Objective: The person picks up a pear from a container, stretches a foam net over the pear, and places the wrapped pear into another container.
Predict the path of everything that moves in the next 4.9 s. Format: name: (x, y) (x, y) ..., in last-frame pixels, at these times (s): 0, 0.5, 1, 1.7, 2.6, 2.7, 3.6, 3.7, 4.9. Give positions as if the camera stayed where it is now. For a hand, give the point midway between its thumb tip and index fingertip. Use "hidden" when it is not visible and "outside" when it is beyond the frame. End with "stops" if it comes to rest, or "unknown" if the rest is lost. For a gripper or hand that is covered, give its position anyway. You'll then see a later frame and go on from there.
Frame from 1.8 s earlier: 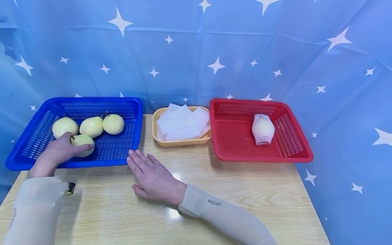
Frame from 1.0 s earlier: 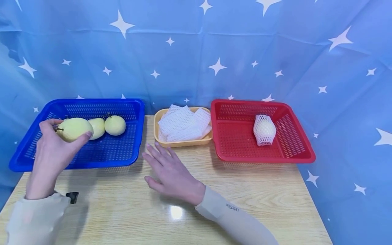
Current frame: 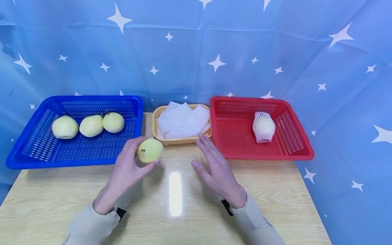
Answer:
pale green pear: (150, 151) (179, 166) (185, 168) stops
white foam net sleeve: (175, 118) (175, 118) (175, 118) (175, 118) (175, 118) (175, 118) (176, 116) (174, 118) (180, 135)
left hand: (157, 151) (185, 167) (191, 169) (187, 163) (191, 131) (192, 131) (178, 120) (173, 117) (179, 143)
right hand: (199, 151) (197, 158) (195, 165) (196, 164) (209, 155) (209, 155) (212, 152) (212, 152) (204, 141)

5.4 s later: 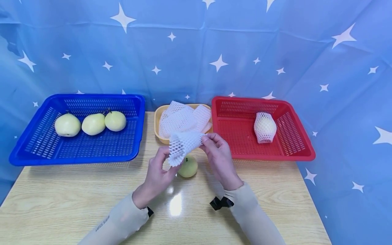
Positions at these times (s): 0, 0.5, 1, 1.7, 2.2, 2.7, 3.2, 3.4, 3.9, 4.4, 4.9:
white foam net sleeve: (184, 146) (195, 160) (195, 166) (194, 161) (191, 154) (188, 161) (189, 157) (187, 160) (187, 162) (187, 164) (188, 165)
left hand: (184, 156) (181, 155) (192, 143) (181, 142) (178, 140) (179, 141) (183, 148) (181, 150) (180, 153) (179, 155) (179, 156)
right hand: (208, 138) (208, 134) (203, 139) (204, 139) (204, 140) (197, 149) (199, 149) (198, 151) (198, 151) (200, 151) (200, 154)

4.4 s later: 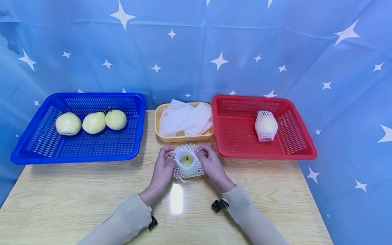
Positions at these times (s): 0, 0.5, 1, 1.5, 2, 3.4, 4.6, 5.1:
pale green pear: (187, 164) (187, 164) (187, 164) (187, 164) (187, 164) (188, 164) (187, 157) (186, 153)
white foam net sleeve: (187, 163) (188, 164) (187, 164) (187, 165) (188, 166) (187, 164) (186, 155) (185, 152)
left hand: (180, 154) (180, 155) (179, 156) (179, 160) (179, 160) (190, 164) (188, 155) (186, 149)
right hand: (200, 150) (201, 152) (202, 154) (205, 158) (205, 159) (193, 164) (200, 159) (200, 161)

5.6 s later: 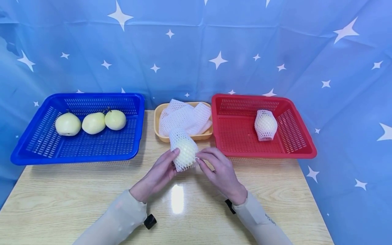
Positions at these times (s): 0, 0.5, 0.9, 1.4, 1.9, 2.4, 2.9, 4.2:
pale green pear: (184, 151) (185, 149) (184, 147) (186, 147) (194, 142) (194, 142) (195, 142) (181, 151)
white foam net sleeve: (184, 150) (185, 148) (184, 146) (186, 147) (194, 141) (194, 141) (195, 141) (180, 150)
left hand: (186, 148) (185, 147) (185, 145) (188, 145) (185, 146) (188, 153) (188, 159) (184, 142)
right hand: (201, 159) (198, 166) (203, 159) (199, 144) (205, 140) (205, 141) (206, 139) (199, 145)

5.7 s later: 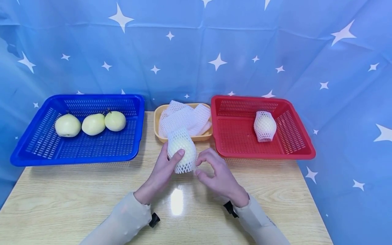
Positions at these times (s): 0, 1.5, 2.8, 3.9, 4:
pale green pear: (182, 152) (214, 147) (248, 114) (246, 124) (247, 125)
white foam net sleeve: (182, 151) (214, 146) (248, 113) (246, 124) (247, 125)
left hand: (185, 144) (198, 141) unknown
right hand: (201, 167) (219, 145) (248, 116) (243, 128) (244, 128)

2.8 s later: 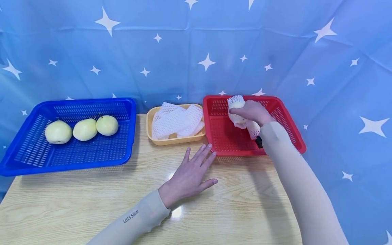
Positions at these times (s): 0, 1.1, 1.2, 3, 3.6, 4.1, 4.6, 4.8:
pale green pear: (238, 112) (237, 122) stops
white foam net sleeve: (238, 112) (237, 122) stops
right hand: (239, 114) (235, 127) (236, 127) (238, 128) (241, 112) (239, 111) (231, 121) (225, 126)

